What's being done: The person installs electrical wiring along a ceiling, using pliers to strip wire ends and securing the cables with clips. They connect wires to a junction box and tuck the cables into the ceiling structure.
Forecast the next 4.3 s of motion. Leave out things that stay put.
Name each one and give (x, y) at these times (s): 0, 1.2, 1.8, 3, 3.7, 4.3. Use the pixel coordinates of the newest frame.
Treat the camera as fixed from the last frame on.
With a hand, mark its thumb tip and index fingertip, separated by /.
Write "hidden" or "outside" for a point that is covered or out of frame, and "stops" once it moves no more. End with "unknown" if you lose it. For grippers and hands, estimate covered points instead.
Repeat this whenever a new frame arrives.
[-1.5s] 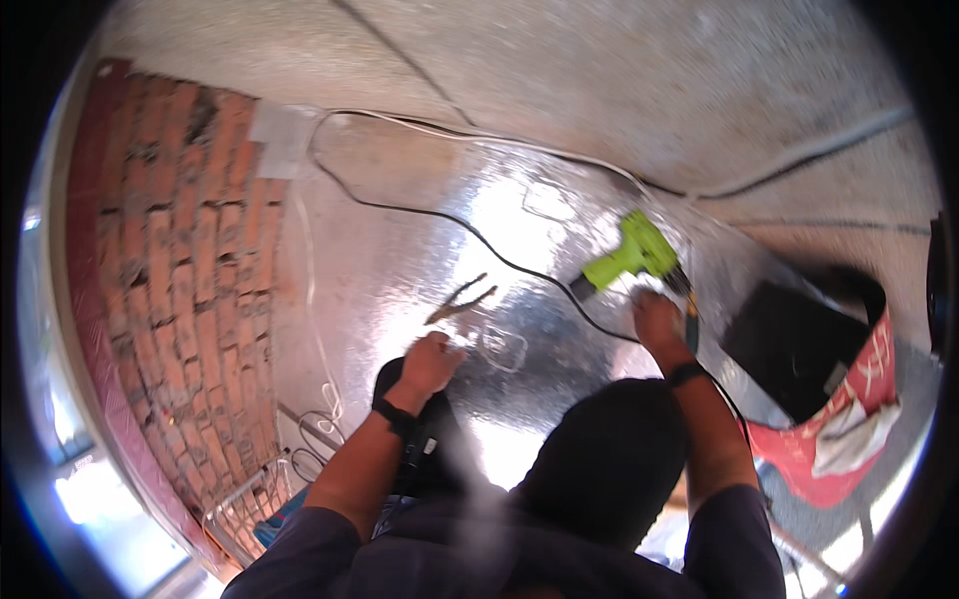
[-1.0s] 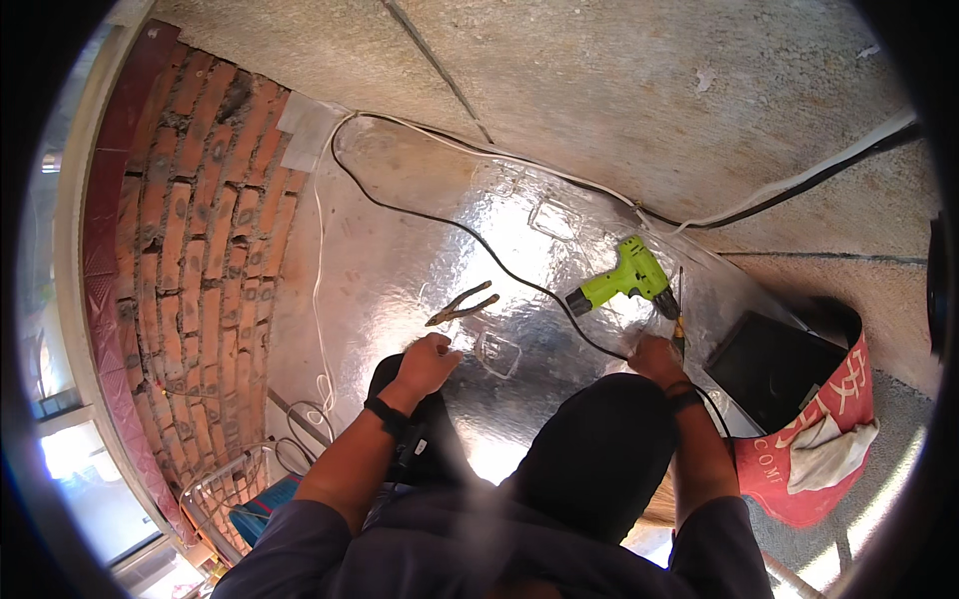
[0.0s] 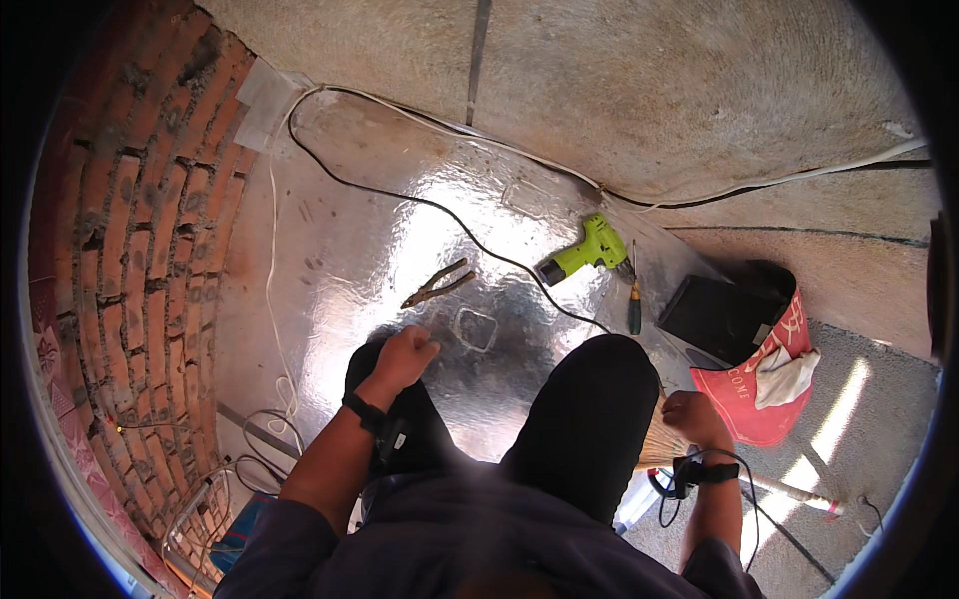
thin metal tie wire: hidden hidden (363, 229) (351, 232) (327, 256) (312, 267)
left hand: (436, 346)/(423, 338) (303, 239)/(315, 241) (194, 308)/(203, 304) (175, 345)/(182, 336) (167, 363)/(172, 352) (169, 364)/(173, 354)
right hand: (665, 415)/(667, 411) (438, 252)/(437, 248) (413, 210)/(404, 210) (416, 187)/(373, 202) (371, 212)/(338, 215) (371, 220)/(347, 232)

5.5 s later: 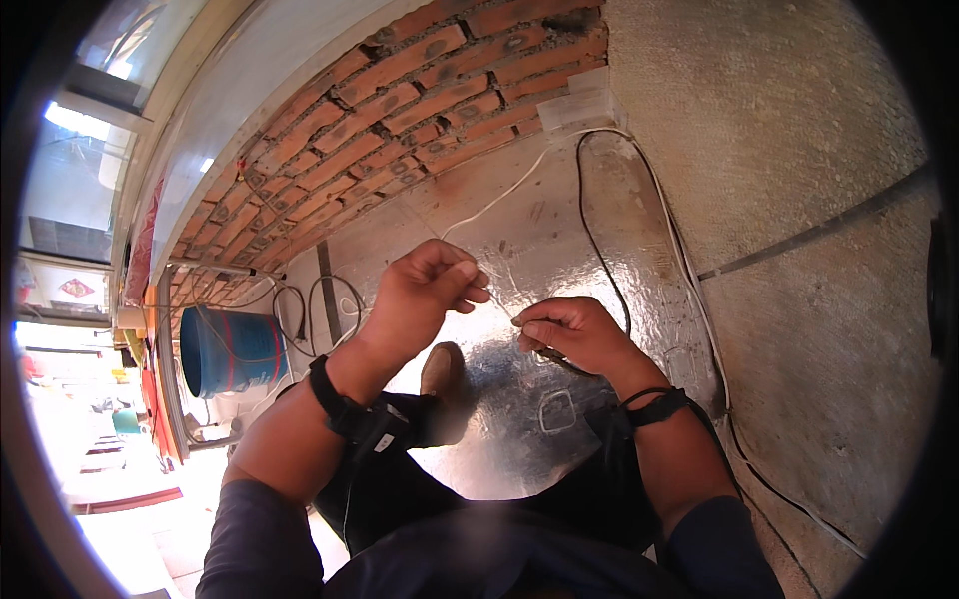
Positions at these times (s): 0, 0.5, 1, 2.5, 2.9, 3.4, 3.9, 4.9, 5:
thin metal tie wire: (496, 302) (479, 254) (488, 260) (529, 326) (537, 316) (544, 307) (548, 309) (520, 320) (522, 320)
left hand: (468, 265)/(471, 268) (498, 288)/(496, 290) (501, 294)/(500, 294) (522, 325)/(519, 326) (532, 335)/(530, 336) (533, 330)/(536, 333) (533, 335)/(537, 337) (499, 342)/(500, 346) (495, 343)/(495, 347)
right hand: (530, 326)/(519, 324) (513, 322)/(504, 326) (511, 321)/(505, 326) (561, 269)/(557, 266) (566, 266)/(560, 263) (580, 265)/(562, 260) (581, 266)/(566, 270) (558, 284)/(547, 290) (564, 280)/(552, 283)

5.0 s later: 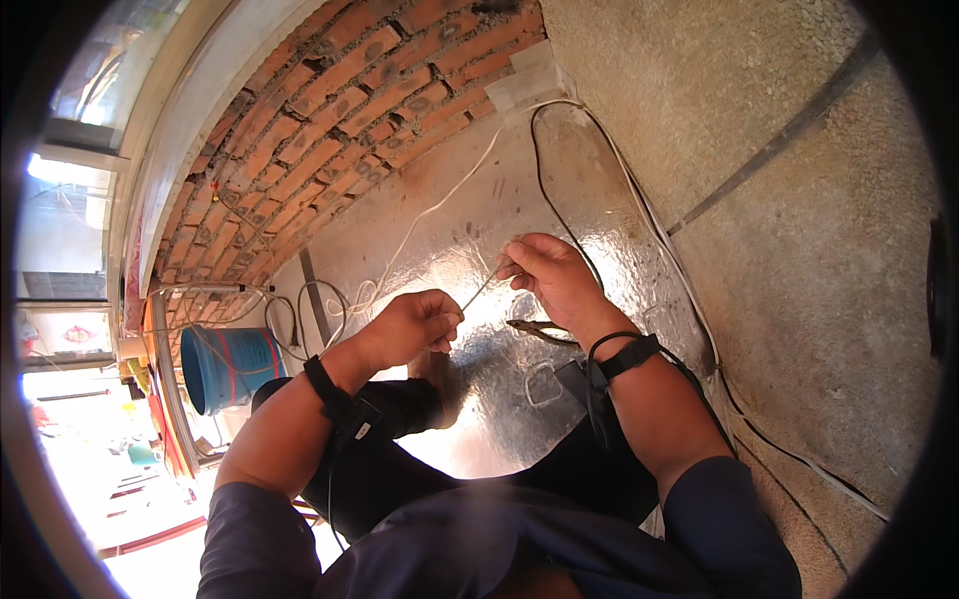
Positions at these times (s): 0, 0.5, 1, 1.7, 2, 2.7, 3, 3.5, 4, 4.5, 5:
thin metal tie wire: (479, 291) (478, 275) (496, 254) (531, 253) (566, 248) (614, 250) (616, 251) hidden hidden hidden (569, 325)
left hand: (457, 317)/(459, 321) (433, 313)/(428, 318) (239, 355)/(236, 363) (289, 307)/(281, 306) (366, 207)/(357, 199) outside outside (471, 76)/(473, 60) (514, 236)/(512, 229) (538, 217)/(539, 206) (527, 194)/(520, 188)
right hand: (513, 247)/(503, 252) (528, 231)/(519, 237) (545, 211)/(537, 215) (571, 206)/(565, 207) (603, 212)/(598, 211) (651, 230)/(646, 227) (653, 230)/(649, 229) (656, 229)/(650, 230) (625, 260)/(624, 265) (600, 287)/(602, 289) (569, 292)/(570, 296)

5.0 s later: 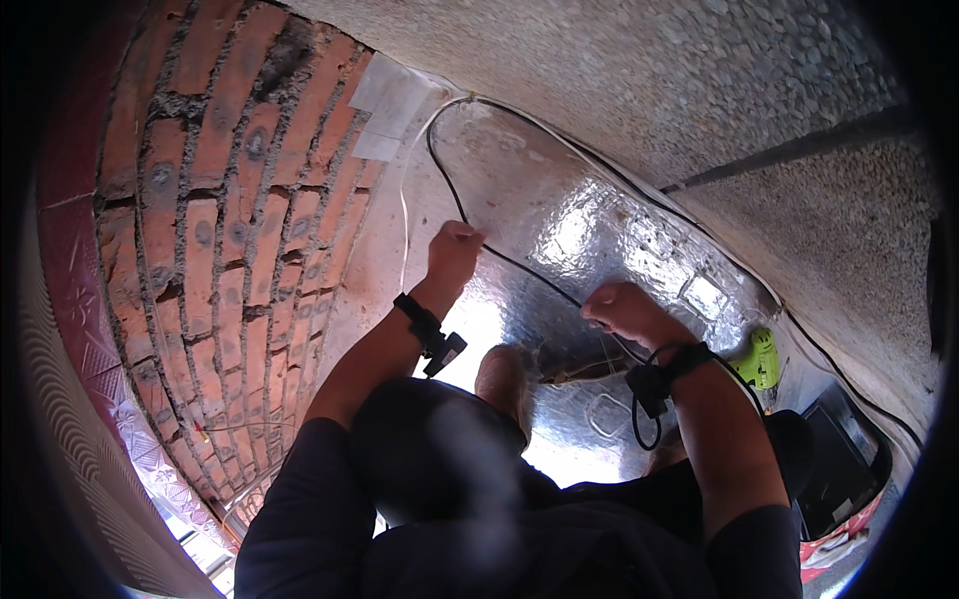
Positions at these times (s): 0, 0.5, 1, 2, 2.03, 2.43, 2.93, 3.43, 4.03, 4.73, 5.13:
thin metal tie wire: (604, 344) (562, 379) hidden hidden hidden (497, 309) hidden hidden hidden hidden hidden
black power cable: (477, 243) (449, 241) (380, 247) (247, 278) (245, 287) (189, 280) (222, 145) (249, 144) (251, 152) (249, 144) (246, 155)
white cable: (405, 240) (435, 223) (384, 238) (259, 281) (262, 297) (199, 284) (220, 191) (251, 186) (257, 190) (252, 186) (250, 197)
left hand: (479, 231)/(467, 227) (459, 226)/(443, 233) (386, 212)/(395, 223) (282, 214)/(287, 218) (278, 220)/(283, 224) (202, 176)/(204, 183) (223, 28)/(215, 34) (225, 43)/(222, 46) (217, 56)/(209, 56) (225, 52)/(246, 53) (202, 75)/(187, 73)
right hand: (585, 310)/(589, 311) (544, 347)/(547, 351) (515, 360)/(516, 362) (470, 316)/(463, 310) (476, 312)/(468, 306) (495, 267)/(488, 267) (514, 268)/(508, 268) (515, 277)/(509, 276) (524, 252)/(515, 253) (530, 252)/(522, 236) (511, 203)/(508, 210)

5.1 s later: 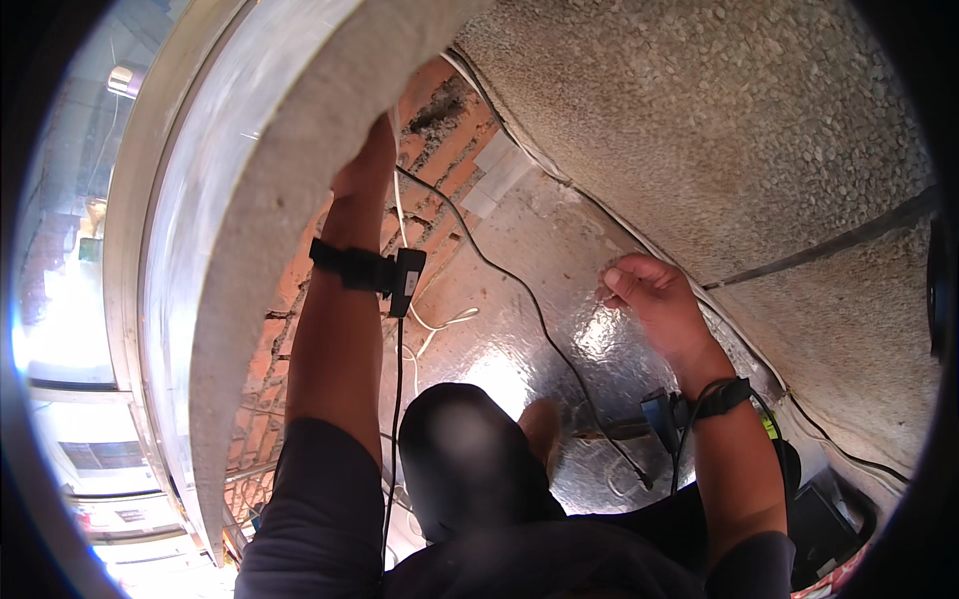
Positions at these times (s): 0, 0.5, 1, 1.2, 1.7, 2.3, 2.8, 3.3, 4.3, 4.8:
thin metal tie wire: hidden hidden (727, 259) (730, 263) (725, 267) (720, 271) (719, 275) (698, 267) hidden hidden
black power cable: (408, 174) (469, 240) (482, 256) (482, 256) (482, 256) (482, 256) (482, 256) (482, 256) (459, 219) (553, 325)
white cable: (400, 210) (407, 230) (414, 252) (414, 252) (414, 252) (414, 252) (414, 252) (414, 252) (418, 292) hidden
left hand: (378, 85)/(358, 76) (448, 125)/(448, 111) (635, 163)/(630, 151) (641, 168)/(639, 161) (497, 340)/(495, 317) (481, 394)/(476, 371) (450, 405)/(444, 377) (457, 315)/(456, 296) (437, 120)/(441, 107) (410, 83)/(419, 77)
right hand: (608, 274)/(603, 280) (683, 216)/(687, 200) (720, 222)/(717, 207) (732, 231)/(731, 217) (742, 256)/(741, 247) (726, 233)/(726, 210) (723, 236)/(720, 214) (703, 234)/(703, 220) (449, 94)/(455, 52) (414, 73)/(416, 36)

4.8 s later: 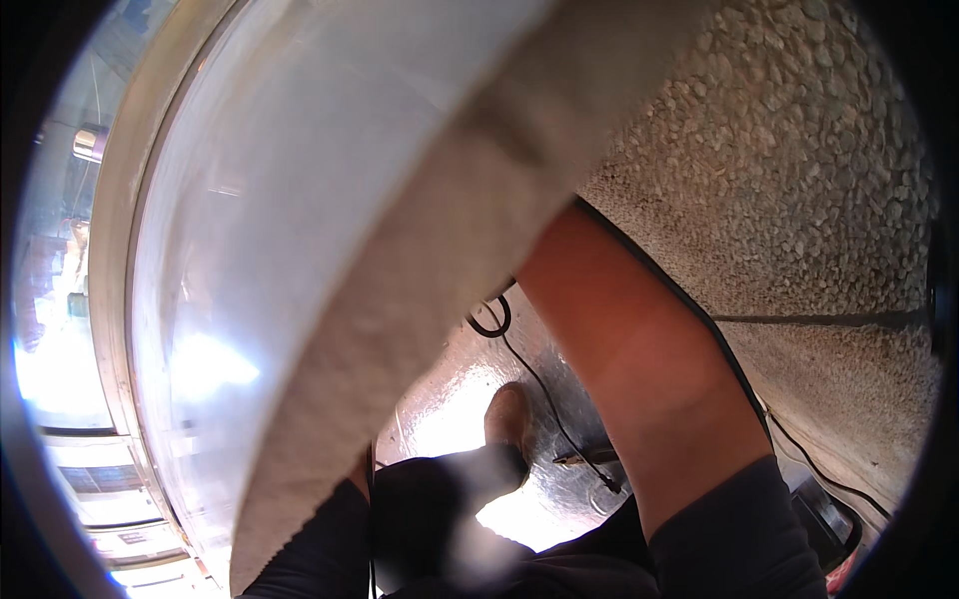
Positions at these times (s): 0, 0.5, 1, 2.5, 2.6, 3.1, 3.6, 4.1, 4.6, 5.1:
black power cable: (524, 364) (531, 382) (519, 370) hidden hidden (367, 227) (388, 226) (362, 238) (404, 259) (404, 259)
white cable: hidden hidden hidden (399, 380) (409, 369) (370, 281) (378, 281) (367, 298) (379, 303) (379, 303)
left hand: (371, 130)/(381, 121) (356, 131)/(366, 131) (384, 148)/(385, 170) (325, 156)/(330, 136) (340, 146)/(348, 126) (326, 146)/(329, 123) (347, 125)/(359, 104) (335, 142)/(347, 154) (367, 284)/(361, 306) (435, 426)/(420, 440)
right hand: (374, 121)/(375, 78) (365, 124)/(352, 86) (364, 122)/(353, 92) (351, 122)/(369, 109) (372, 115)/(389, 104) (355, 131)/(361, 126) (368, 130)/(374, 128) (359, 162)/(361, 153) (543, 313)/(552, 311) (594, 388)/(602, 378)

